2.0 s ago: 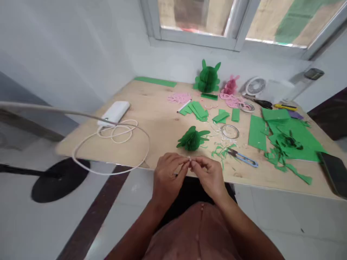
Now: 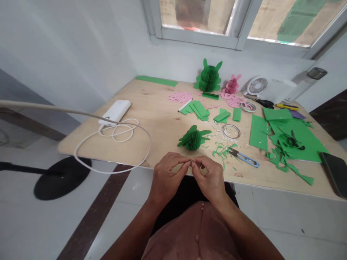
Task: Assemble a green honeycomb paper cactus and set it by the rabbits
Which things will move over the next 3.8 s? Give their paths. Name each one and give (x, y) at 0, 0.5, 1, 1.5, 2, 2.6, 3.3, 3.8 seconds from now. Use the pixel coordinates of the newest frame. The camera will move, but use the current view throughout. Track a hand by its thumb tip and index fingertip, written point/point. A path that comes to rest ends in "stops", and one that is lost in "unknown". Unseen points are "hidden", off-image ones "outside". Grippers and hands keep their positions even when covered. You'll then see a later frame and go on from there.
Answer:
left hand: (188, 163)/(192, 163) (187, 163)/(192, 163) (187, 163)/(192, 164) (186, 162)/(188, 163) (185, 163)/(188, 163) (186, 164)/(190, 164) (175, 161)/(177, 163) (172, 160)/(175, 162)

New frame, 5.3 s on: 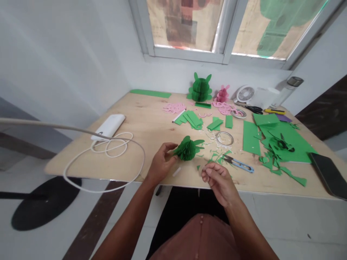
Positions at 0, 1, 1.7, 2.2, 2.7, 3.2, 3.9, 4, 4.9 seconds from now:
small green honeycomb paper figure: (187, 149) (193, 150) (193, 150) (191, 150) (194, 153) (195, 153) (198, 152) (197, 152) (195, 155)
left hand: (177, 156)/(177, 146) (179, 152)/(174, 151) (180, 152)/(176, 150) (178, 158)/(176, 144) (181, 164)/(176, 150) (182, 150)/(181, 141) (187, 153)/(190, 142) (187, 153)/(190, 142) (188, 158)/(188, 146)
right hand: (206, 170)/(205, 170) (208, 170)/(206, 170) (208, 171)/(207, 170) (207, 171)/(206, 170) (207, 171)/(206, 170) (219, 158)/(217, 158) (205, 146)/(207, 134) (205, 145)/(206, 134) (203, 166)/(214, 149)

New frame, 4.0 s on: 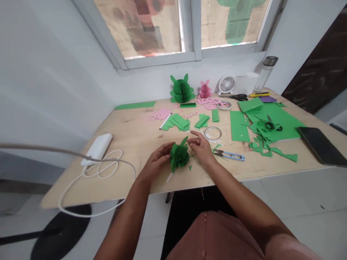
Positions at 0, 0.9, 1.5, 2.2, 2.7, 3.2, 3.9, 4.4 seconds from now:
left hand: (173, 156)/(175, 145) (175, 161)/(173, 149) (179, 163)/(173, 152) (183, 165)/(175, 152) (183, 165)/(175, 152) (186, 162)/(177, 151) (185, 162)/(176, 152) (179, 162)/(172, 151)
right hand: (190, 145)/(190, 133) (190, 166)/(197, 147) (192, 162)/(199, 145) (193, 162)/(200, 145) (194, 162)/(200, 145) (194, 162)/(201, 146) (196, 163)/(200, 147) (189, 166)/(197, 147)

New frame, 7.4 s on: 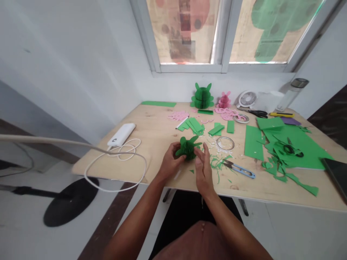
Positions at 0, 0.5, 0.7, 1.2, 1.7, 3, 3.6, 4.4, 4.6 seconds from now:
left hand: (187, 156)/(182, 144) (185, 154)/(182, 143) (185, 153)/(182, 142) (185, 153)/(183, 142) (184, 152)/(181, 145) (179, 151)/(179, 146) (179, 147)/(179, 146) stops
right hand: (198, 159)/(205, 144) (202, 155)/(217, 139) (195, 153)/(210, 133) (191, 149)/(203, 128) unknown

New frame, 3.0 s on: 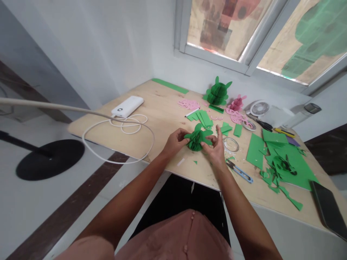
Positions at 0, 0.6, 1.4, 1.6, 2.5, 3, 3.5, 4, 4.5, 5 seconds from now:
right hand: (201, 142)/(218, 126) (200, 142)/(217, 125) (201, 141)/(217, 125) (201, 141)/(217, 125) (201, 142)/(217, 125) (201, 142)/(217, 125) (200, 142)/(216, 125) (221, 137)/(229, 127) (214, 146)/(217, 135) (199, 152)/(205, 138)

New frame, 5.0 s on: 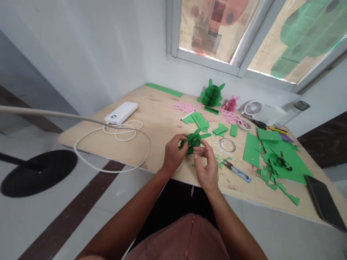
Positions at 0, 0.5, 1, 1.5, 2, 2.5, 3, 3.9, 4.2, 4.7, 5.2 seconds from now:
small green honeycomb paper figure: (194, 142) (197, 144) (201, 148) (205, 149) (208, 150) (210, 152) (210, 151) (204, 150) (202, 147) (199, 146) (196, 143)
left hand: (187, 143)/(188, 143) (192, 149)/(194, 148) (198, 153)/(201, 153) (201, 155)/(203, 155) (204, 156)/(206, 156) (207, 157)/(208, 158) (208, 159)/(208, 159) (202, 148)/(203, 133) (205, 153)/(206, 131) (203, 145)/(205, 126) (204, 142)/(203, 118)
right hand: (196, 155)/(201, 140) (195, 156)/(204, 139) (200, 157)/(208, 141) (205, 160)/(213, 145) (207, 160)/(218, 144) (210, 159)/(221, 145) (210, 159)/(222, 145) (213, 154)/(224, 136) (210, 153)/(215, 131) (210, 147)/(213, 125) (206, 143)/(208, 120)

